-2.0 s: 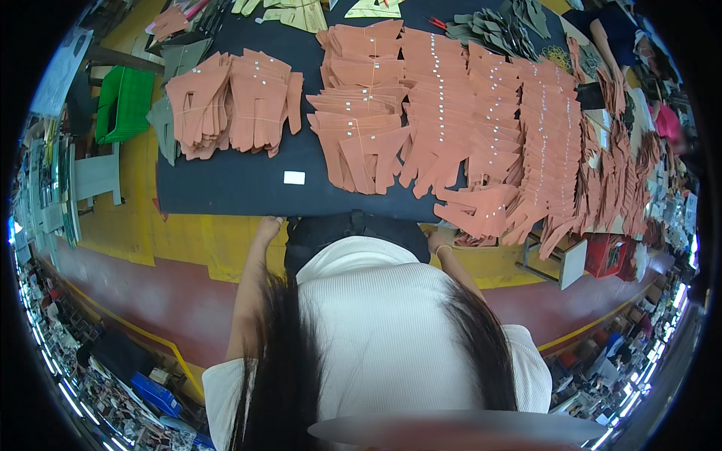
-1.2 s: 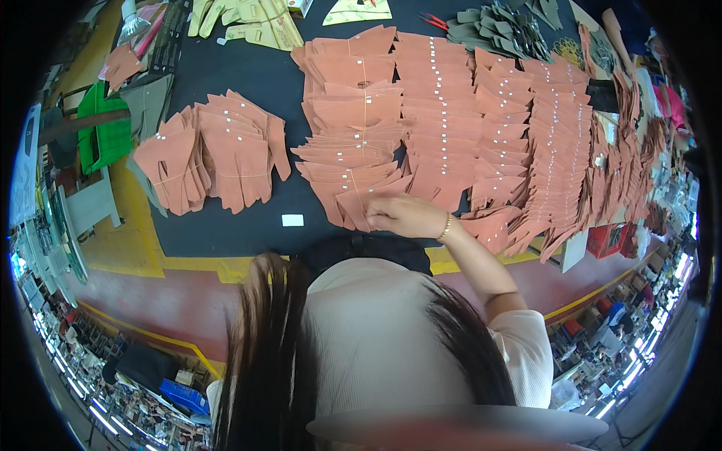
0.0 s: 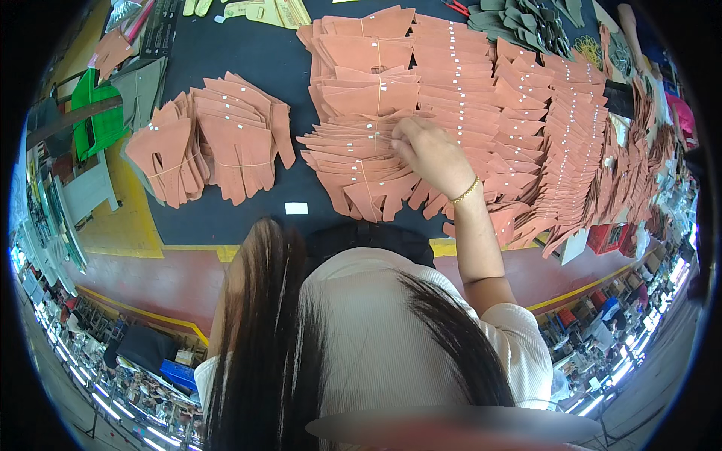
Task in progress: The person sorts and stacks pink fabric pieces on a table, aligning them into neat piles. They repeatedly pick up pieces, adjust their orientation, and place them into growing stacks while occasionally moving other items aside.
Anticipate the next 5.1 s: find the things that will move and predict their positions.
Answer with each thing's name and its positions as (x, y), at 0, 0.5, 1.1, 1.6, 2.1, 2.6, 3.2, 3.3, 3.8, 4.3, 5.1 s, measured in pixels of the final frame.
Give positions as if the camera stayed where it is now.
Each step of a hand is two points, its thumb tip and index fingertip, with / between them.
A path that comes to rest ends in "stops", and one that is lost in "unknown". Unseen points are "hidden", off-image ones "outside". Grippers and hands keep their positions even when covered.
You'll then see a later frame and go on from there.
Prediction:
left hand: (280, 253)/(270, 252) (282, 257)/(271, 257) (282, 254)/(273, 254) (284, 250)/(276, 252) (339, 178)/(326, 147) (348, 203)/(344, 182) (349, 180)/(339, 166) (348, 173)/(339, 158) (366, 183)/(361, 170) (366, 186)/(358, 173) (369, 129)/(360, 95)
right hand: (396, 141)/(402, 136) (371, 158)/(357, 127) (389, 179)/(384, 159) (379, 194)/(374, 191) (386, 191)/(378, 187) (391, 180)/(390, 173) (377, 246)/(374, 227) (419, 387)/(402, 379) (460, 442)/outside (476, 435)/outside (537, 328)/(492, 330)

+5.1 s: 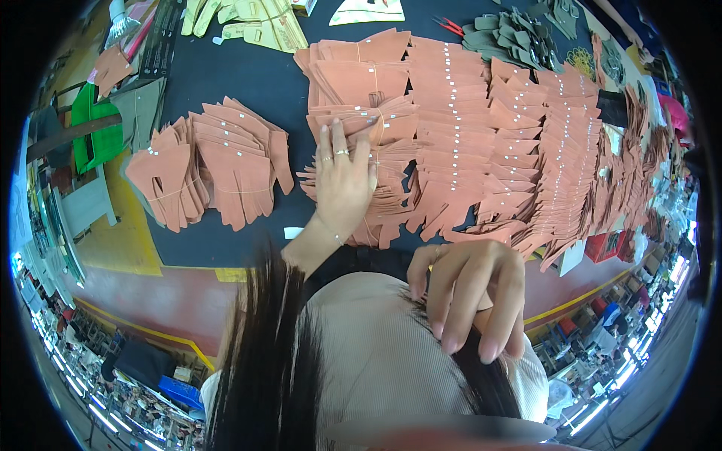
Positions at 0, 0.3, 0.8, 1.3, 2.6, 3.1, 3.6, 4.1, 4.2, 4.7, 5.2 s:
left hand: (369, 163)/(361, 130) (377, 178)/(369, 141) (382, 197)/(376, 156) (331, 113)/(321, 75) (330, 119)/(325, 89) (328, 117)/(327, 88) (340, 124)/(341, 106) (332, 86)/(337, 74) (335, 89)/(342, 82) (332, 93)/(331, 72) (340, 90)/(347, 80)
right hand: (527, 360)/(485, 366) (519, 324)/(477, 314) (342, 94)/(348, 59) (368, 113)/(364, 86) (383, 148)/(375, 109) (385, 152)/(375, 120) (335, 53)/(339, 38) (370, 87)/(360, 62) (375, 88)/(364, 63) (383, 102)/(375, 68) (374, 81)/(370, 63)

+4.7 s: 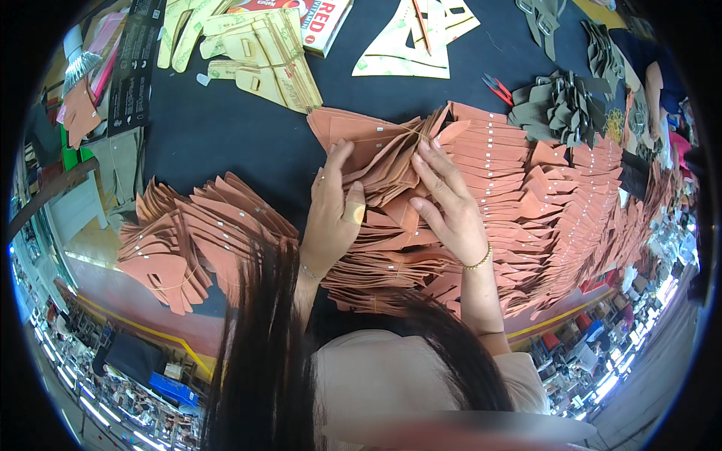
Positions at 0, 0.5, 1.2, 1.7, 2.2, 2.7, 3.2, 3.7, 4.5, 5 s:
bundle of pink slotted fabric pieces: (381, 144) (387, 134) (381, 139) (377, 138) (379, 140) (375, 138) (377, 137) (383, 133) (544, 252) (475, 345)
yellow rubber band: (400, 127) (400, 127) hidden hidden hidden hidden hidden hidden hidden (475, 360)
left hand: (352, 182)/(352, 149) (365, 185)/(371, 161) (378, 194)/(376, 180) (385, 198)/(385, 191) (381, 184)/(349, 149) (389, 190)/(393, 173) (389, 185)/(369, 160) (403, 202)/(370, 148) (433, 368)/(437, 266) (471, 385)/(478, 363)
right hand: (412, 201)/(410, 160) (407, 178)/(404, 150) (418, 170)/(411, 157) (419, 162)/(410, 135) (426, 169)/(409, 152) (430, 169)/(412, 145) (426, 168)/(408, 151) (394, 145)/(380, 108) (544, 375)/(563, 322) (472, 384)/(481, 372)

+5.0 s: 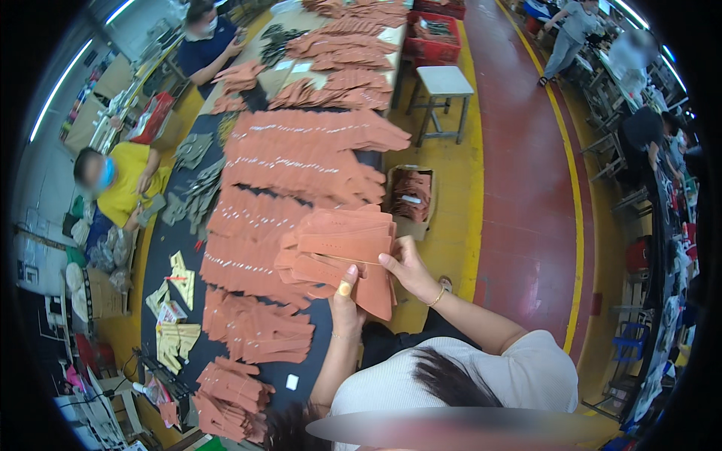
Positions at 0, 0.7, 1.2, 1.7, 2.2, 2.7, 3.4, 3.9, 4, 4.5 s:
bundle of pink slotted fabric pieces: (344, 254) (512, 152) (503, 98) (473, 55) (419, 40) (387, 46) (361, 42) (383, 38) (384, 38) (387, 33)
yellow rubber band: (344, 258) (470, 137) (514, 93) (467, 44) hidden hidden hidden hidden hidden hidden
left hand: (352, 268)/(347, 255) (527, 167)/(517, 160) (502, 95)/(499, 98) (465, 52)/(465, 59) (412, 37)/(409, 44) (382, 43)/(380, 52) (368, 42)/(369, 44) (380, 36)/(379, 44) (383, 36)/(381, 45) (394, 39)/(389, 52)
right hand: (379, 258)/(386, 239) (533, 180)/(535, 179) (528, 100)/(530, 101) (465, 43)/(468, 46) (423, 66)/(427, 66) (395, 36)/(397, 36) (352, 25)/(351, 35) (385, 31)/(380, 44) (386, 31)/(380, 42) (397, 18)/(383, 30)

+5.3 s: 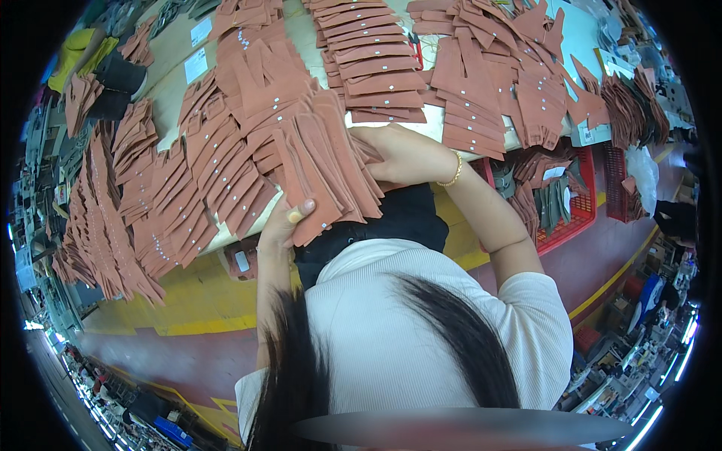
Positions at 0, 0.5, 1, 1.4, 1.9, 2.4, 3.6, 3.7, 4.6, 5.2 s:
bundle of pink slotted fabric pieces: (325, 169) (323, 174) (319, 157) (305, 192) (209, 186) (323, 189) (298, 211) (294, 209) (279, 186) (297, 194)
pink slotted fabric piece with white sticker: hidden (384, 150) (401, 105) (377, 149) (377, 157) (395, 145) (377, 159) (374, 158) (387, 162) (387, 162)
pink forked fabric piece with white sticker: (465, 70) (465, 70) (465, 70) (465, 70) (465, 70) (465, 70) (465, 70) (465, 70) (462, 51) (468, 61)
left hand: (312, 201)/(315, 176) (301, 212)/(327, 181) (302, 199)/(312, 163) (275, 229)/(285, 198) (250, 230)/(258, 192) (305, 222)/(306, 196) (263, 214)/(312, 205) (252, 228)/(313, 204) (247, 211)/(309, 194) (250, 189)/(297, 190)
right hand: (360, 169)/(342, 143) (385, 138)/(345, 113) (396, 108)/(360, 73) (393, 160)/(375, 137) (403, 154)/(402, 129) (339, 162)/(325, 179) (403, 179)/(411, 154) (402, 176)/(411, 155) (474, 55)/(474, 48) (449, 107)/(459, 87)

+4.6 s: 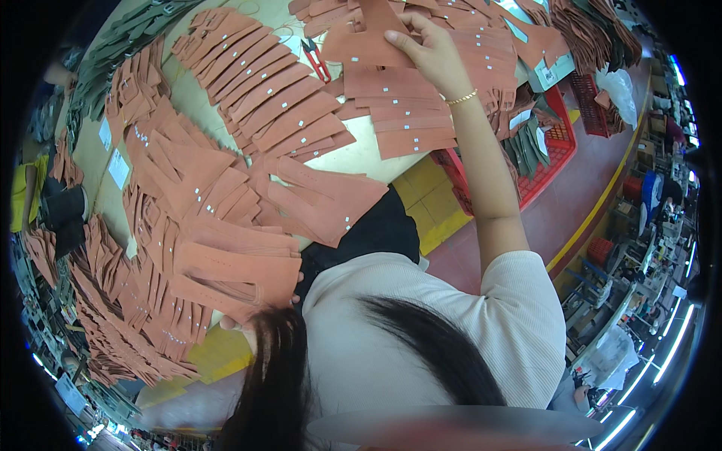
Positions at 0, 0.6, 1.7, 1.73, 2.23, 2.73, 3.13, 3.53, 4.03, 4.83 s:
bundle of pink slotted fabric pieces: (239, 271) (260, 263) (247, 261) (247, 261) (247, 260) (250, 257) stops
left hand: (223, 311)/(270, 260) (217, 286)/(259, 253) (223, 303)/(262, 266) (224, 304)/(262, 267) (228, 305)/(266, 269) (228, 298)/(269, 265) (230, 297)/(272, 264) (236, 301)/(278, 271) (246, 293)/(289, 277) (228, 300)/(250, 251)
right hand: (384, 39)/(383, 27) (376, 109)/(380, 82) (349, 206)/(342, 182) (347, 205)/(340, 184) (394, 25)/(396, 9) (402, 40)/(408, 26) (396, 51)/(403, 23) (346, 197)/(335, 167) (346, 190)/(342, 176) (397, 21)/(409, 11)

